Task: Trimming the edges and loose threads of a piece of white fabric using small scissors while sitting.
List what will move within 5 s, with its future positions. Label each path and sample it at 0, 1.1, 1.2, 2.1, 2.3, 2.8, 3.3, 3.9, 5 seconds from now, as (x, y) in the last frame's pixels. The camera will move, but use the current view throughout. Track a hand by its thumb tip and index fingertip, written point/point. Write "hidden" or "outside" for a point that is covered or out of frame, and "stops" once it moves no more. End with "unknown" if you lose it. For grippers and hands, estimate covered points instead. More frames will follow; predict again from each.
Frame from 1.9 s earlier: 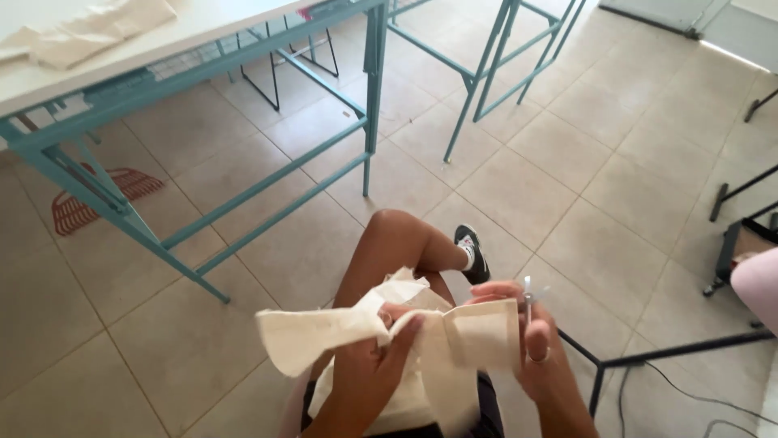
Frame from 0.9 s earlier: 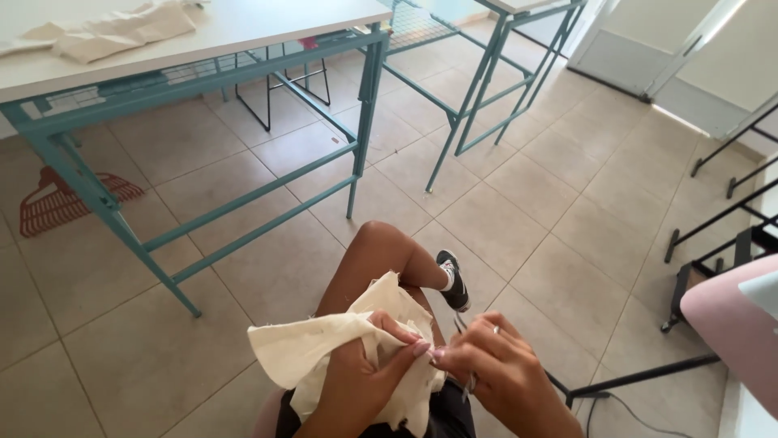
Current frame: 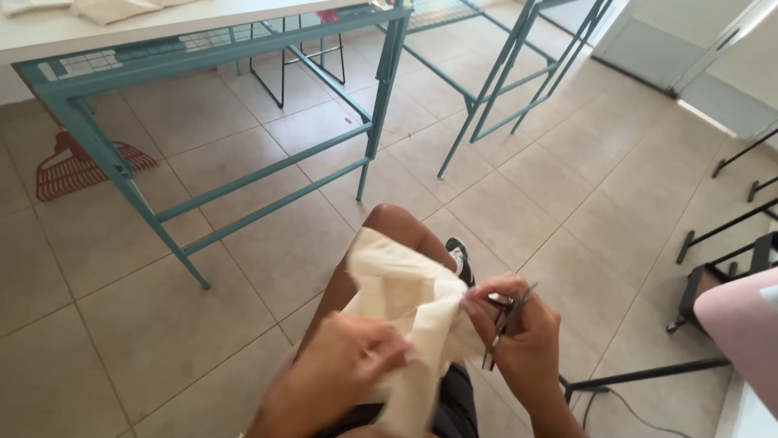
white fabric piece: (411, 310) (398, 258) (394, 251) (390, 267) (393, 267) (400, 269) stops
small metal scissors: (503, 319) (436, 288) (431, 277) (410, 341) (413, 340) (416, 345) (417, 352) (421, 359) (422, 365)
left hand: (421, 349)/(413, 355) (397, 277)/(399, 276) (395, 276)/(402, 267) (392, 291)/(390, 280) (393, 290)/(391, 282) (400, 292)/(392, 292) (402, 299)/(390, 305) (403, 296)/(395, 294) (404, 295)/(388, 305)
right hand: (465, 305)/(478, 299) (397, 286)/(412, 266) (394, 273)/(405, 256) (413, 367)/(433, 342) (415, 366)/(439, 343) (417, 373)/(436, 353) (416, 373)/(435, 361) (422, 388)/(439, 367) (421, 399)/(441, 380)

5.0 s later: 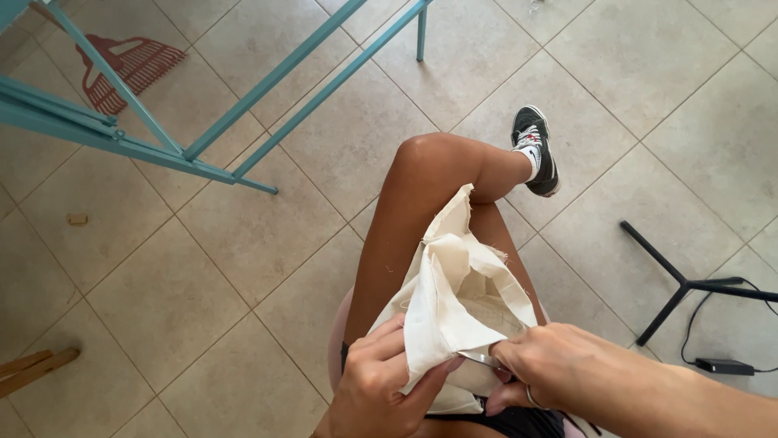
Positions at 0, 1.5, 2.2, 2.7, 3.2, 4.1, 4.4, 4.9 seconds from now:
white fabric piece: (455, 307) (443, 309) (455, 312) (456, 313) (446, 314) (441, 316) (456, 346) (468, 312)
small metal scissors: (490, 363) (508, 318) (491, 362) (500, 361) (519, 336) (508, 299) (494, 300) (499, 368)
left hand: (456, 353)/(433, 362) (458, 354)/(447, 358) (462, 348)/(449, 352) (468, 354)/(454, 361) (465, 359)/(453, 363) (465, 353)/(463, 343) (474, 356)/(468, 342) (464, 345)/(459, 339)
right hand: (487, 413)/(515, 383) (465, 331)/(465, 317) (477, 420)/(513, 384) (488, 411)/(514, 400) (468, 349)/(491, 344) (460, 315)/(464, 306) (458, 330)/(459, 296) (489, 423)/(530, 393)

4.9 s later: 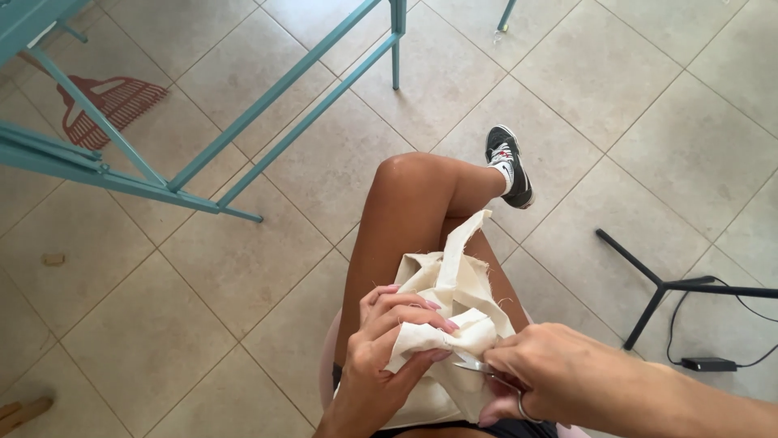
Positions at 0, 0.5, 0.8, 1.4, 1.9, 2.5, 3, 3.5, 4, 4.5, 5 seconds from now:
white fabric piece: (450, 310) (451, 310) (449, 320) (416, 357) (418, 359) (417, 358) (433, 339) (434, 341) (436, 362) (435, 360) (428, 360)
small metal scissors: (486, 370) (478, 368) (480, 379) (476, 343) (497, 328) (466, 323) (482, 381) (474, 386) (517, 350) (533, 282) (536, 349)
left hand: (448, 342)/(443, 337) (450, 355)/(449, 345) (453, 371)/(455, 357) (435, 389)/(414, 374) (425, 406)/(419, 376) (436, 376)/(428, 382) (436, 370)/(436, 362) (440, 379)/(442, 374) (448, 399)/(435, 387) (430, 385)/(410, 385) (453, 402)/(437, 398)
right hand: (481, 425)/(517, 391) (474, 427)/(494, 394) outside/(494, 402) (451, 411)/(431, 352) (442, 360)/(451, 342) (428, 346)/(429, 332) outside/(515, 403) outside/(497, 411) (479, 412)/(460, 341) (474, 309)/(481, 301) (466, 381)/(473, 357)

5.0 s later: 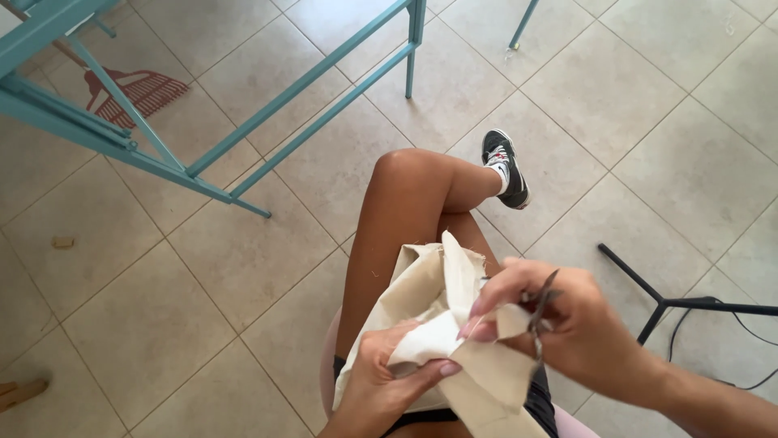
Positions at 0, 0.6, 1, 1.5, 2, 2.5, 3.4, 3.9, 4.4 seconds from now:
white fabric piece: (438, 322) (449, 309) (442, 296) (447, 298) (453, 299) (445, 311) (428, 357) (391, 380) (374, 437)
small metal scissors: (541, 308) (504, 280) (491, 370) (486, 365) (533, 369) (485, 334) (488, 284) (498, 286) (499, 318)
left hand: (459, 365)/(444, 363) (453, 352)/(450, 345) (451, 340)/(448, 337) (456, 350)/(456, 338) (459, 355)/(454, 344) (453, 355)/(436, 357) (393, 320)/(380, 285) (408, 313)/(423, 314) (412, 332)/(424, 334)
right hand: (474, 338)/(482, 314) (467, 297)/(470, 251) (488, 422)/(522, 390) (481, 418)/(510, 383) (495, 417)/(513, 387) (449, 377)/(466, 341) (447, 308)/(458, 303) (456, 299)/(463, 292) (444, 312)/(452, 314)

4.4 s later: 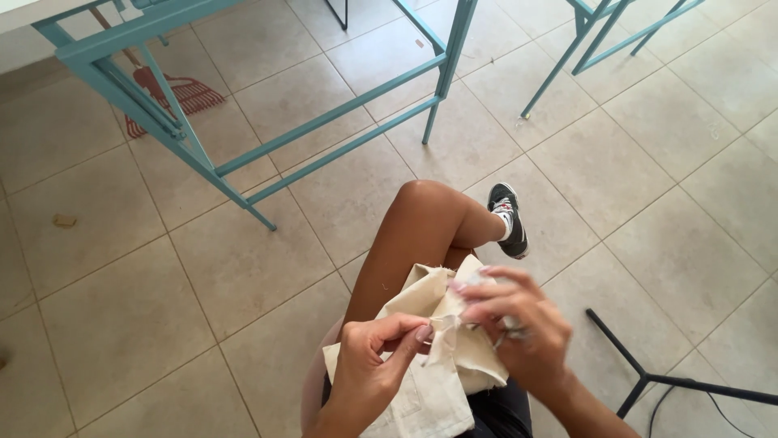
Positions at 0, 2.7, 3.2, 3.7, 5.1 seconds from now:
white fabric piece: (440, 350) (499, 260) (478, 271) (484, 353) outside
small metal scissors: (511, 326) (556, 359) (497, 343) (489, 345) (528, 290)
left hand: (428, 331)/(437, 337) (572, 272)/(546, 259) unknown
right hand: (461, 315)/(468, 317) (522, 355)/(522, 346) (472, 355)/(474, 343) (460, 351)/(464, 327) (507, 314)/(508, 256)

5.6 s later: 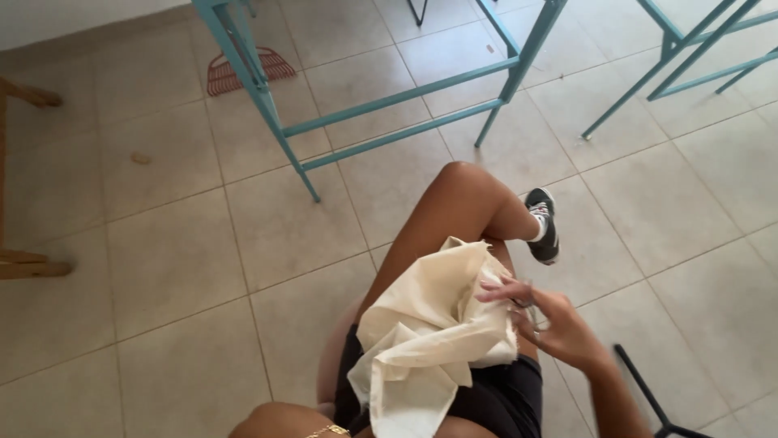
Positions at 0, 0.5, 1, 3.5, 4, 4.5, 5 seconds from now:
white fabric piece: (432, 335) (456, 340) (521, 422) (538, 113) (530, 117) (516, 113) (523, 152)
small metal scissors: (526, 307) (526, 298) (556, 276) (531, 289) (554, 277) (508, 321) (563, 322)
right hand: (507, 315)/(487, 297) (491, 303)/(498, 300) (510, 292)/(533, 297) (517, 295)/(519, 277) (503, 273)/(531, 254) (468, 302)/(468, 297) (501, 337)/(528, 280)

